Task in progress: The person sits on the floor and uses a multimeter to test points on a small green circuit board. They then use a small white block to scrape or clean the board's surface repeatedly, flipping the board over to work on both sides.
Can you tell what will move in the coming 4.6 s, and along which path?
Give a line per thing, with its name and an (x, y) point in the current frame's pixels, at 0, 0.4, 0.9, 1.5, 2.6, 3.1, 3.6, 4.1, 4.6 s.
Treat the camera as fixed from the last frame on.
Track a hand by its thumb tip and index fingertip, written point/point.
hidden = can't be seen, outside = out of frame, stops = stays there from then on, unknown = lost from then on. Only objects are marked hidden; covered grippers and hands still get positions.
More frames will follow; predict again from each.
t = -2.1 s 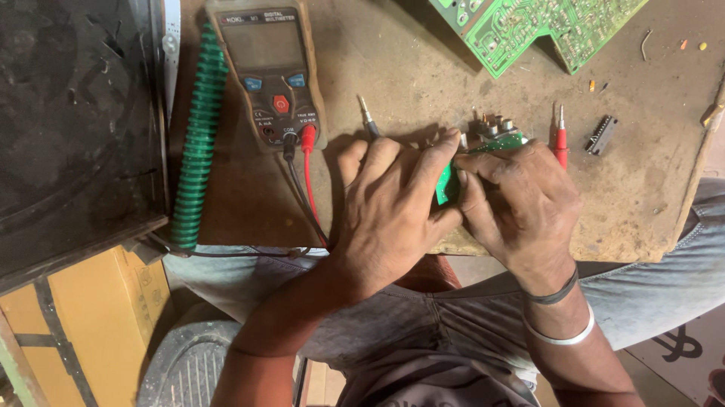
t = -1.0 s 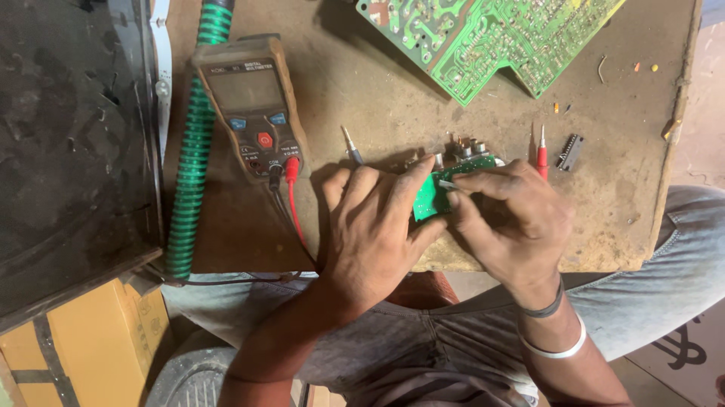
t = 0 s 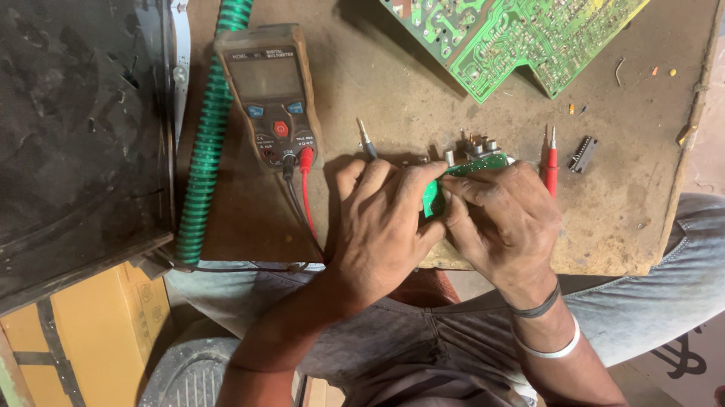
small green circuit board: (460, 177) (462, 182) (465, 182) (466, 183) (463, 187) (469, 183) (470, 185) (467, 186) (474, 188)
small silvery-white scraper: (464, 188) (466, 190) (474, 181) (459, 185) (479, 183) (456, 191) (457, 190) (459, 188) (477, 209)
right hand: (453, 193)/(456, 182) (473, 192)/(483, 187) (483, 186)/(492, 176) (464, 198)/(475, 182) (486, 191)/(495, 179) (465, 201)/(474, 192) (468, 198)/(477, 191) (470, 212)/(473, 203) (496, 219)/(497, 213)

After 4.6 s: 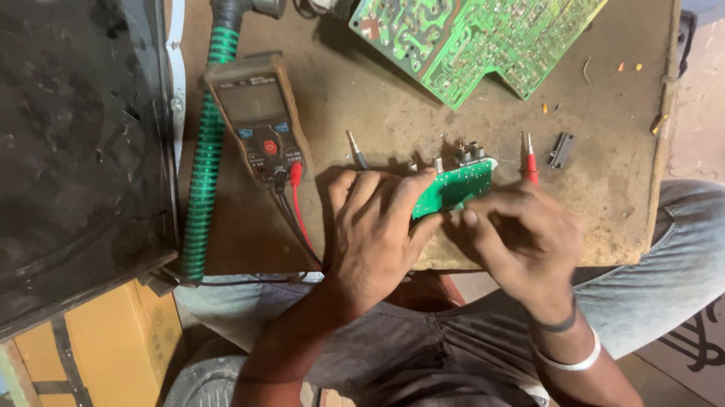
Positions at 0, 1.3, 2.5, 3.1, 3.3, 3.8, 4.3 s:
small silvery-white scraper: (458, 207) (459, 184) hidden (461, 189) (462, 189) (477, 188) (492, 181)
left hand: (440, 221)/(429, 172) (450, 220)/(431, 166) (449, 219)/(429, 166) (453, 220)/(429, 166) stops
right hand: (476, 215)/(476, 209) (466, 194)/(473, 181) (459, 197)/(464, 185) (469, 195)/(477, 183) (472, 197)/(478, 182) (491, 189)/(496, 180) (494, 193)/(502, 178)

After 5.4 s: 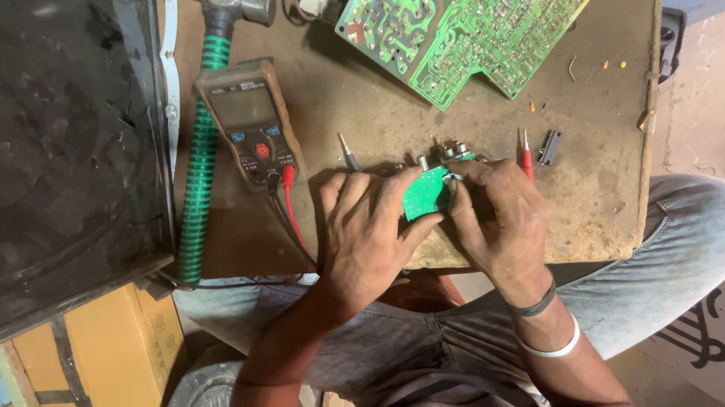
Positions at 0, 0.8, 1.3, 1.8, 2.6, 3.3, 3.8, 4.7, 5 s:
small green circuit board: (436, 188) (436, 187) (436, 185) (438, 180) (439, 182) (438, 183) (438, 183) (438, 185) (448, 177)
small silvery-white scraper: (452, 177) (442, 180) (444, 183) (477, 212) (461, 175) hidden hidden hidden (496, 166)
right hand: (455, 185)/(461, 166) (451, 186)/(456, 178) (449, 194)/(463, 185) (484, 214)/(493, 208) (466, 176)/(475, 166) (452, 187)/(468, 186) (454, 186)/(469, 186) (490, 173)/(493, 175) (508, 167)/(518, 168)

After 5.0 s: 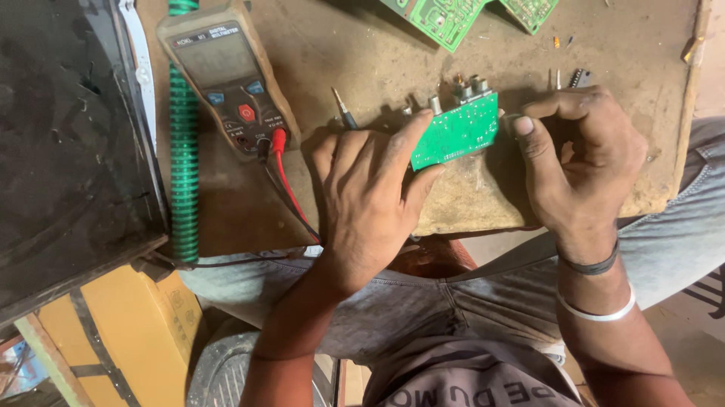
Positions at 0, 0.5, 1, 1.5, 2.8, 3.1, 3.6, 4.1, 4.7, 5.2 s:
small green circuit board: (454, 131) (458, 118) (451, 115) (446, 134) (437, 124) (436, 127) (430, 121) (443, 126) (453, 131) (454, 135)
small silvery-white scraper: (509, 118) (498, 122) (493, 126) hidden (520, 129) (501, 129) (500, 135) (494, 130) hidden hidden
left hand: (439, 170)/(424, 111) (431, 164)/(426, 105) (418, 161)/(393, 107) (400, 166)/(401, 166) (427, 164)/(410, 127) (445, 176)/(428, 118) (426, 167)/(420, 98) (432, 159)/(455, 120) (440, 178)/(438, 105) (441, 182)/(430, 97)
right hand: (523, 117)/(535, 118) (508, 123)/(520, 121) (499, 130)/(513, 127) (492, 146)/(508, 141) (536, 124)/(548, 118) (518, 128)/(519, 130) (500, 134)/(513, 115) (497, 133)/(500, 115) (492, 134)/(479, 118) (492, 130)/(480, 121)

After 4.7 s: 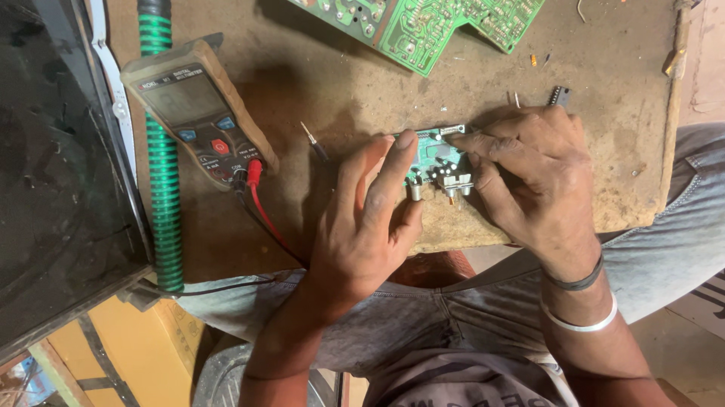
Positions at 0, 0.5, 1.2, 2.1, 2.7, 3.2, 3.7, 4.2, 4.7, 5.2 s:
small green circuit board: (428, 159) (430, 163) (427, 165) (427, 163) (425, 164) (419, 164) (420, 163) (420, 163) (405, 169) (406, 173)
left hand: (420, 202)/(407, 140) (422, 206)/(400, 131) (418, 199)/(402, 137) (420, 202)/(394, 131) (417, 202)/(393, 126) (373, 193)/(380, 165) (386, 202)/(392, 177) (433, 200)/(400, 128) (434, 198)/(386, 151) (435, 199)/(385, 155)
right hand: (472, 157)/(458, 141) (472, 152)/(459, 143) (471, 164)/(438, 133) (470, 180)/(452, 164) (486, 157)/(455, 161) (487, 164)/(461, 164) (514, 171)/(495, 163) (502, 183)/(498, 173) (449, 188)/(463, 170) (445, 193)/(460, 174)

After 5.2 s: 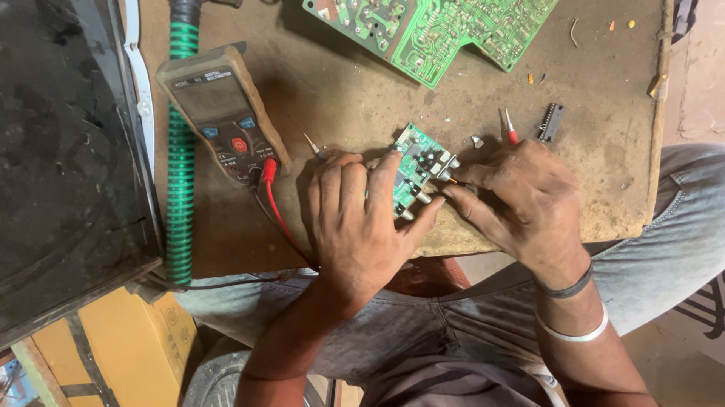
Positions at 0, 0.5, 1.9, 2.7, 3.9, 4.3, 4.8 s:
small green circuit board: (412, 172) (412, 169) (420, 167) (417, 165) (418, 163) (424, 175) (433, 185)
thin orange pin: (454, 182) (472, 165) (466, 167) (470, 161) (465, 169) hidden hidden
left hand: (439, 198)/(393, 153) (439, 194)/(390, 153) (427, 196)/(399, 184) (418, 193)/(394, 188) (416, 202)/(402, 201) (419, 207)/(398, 196) (411, 203)/(403, 173)
right hand: (448, 193)/(463, 174) (471, 173)/(491, 170) (467, 171)/(481, 167) (476, 166)/(479, 148) (470, 177)/(477, 160) (477, 177)/(488, 145) (467, 186)/(476, 143)

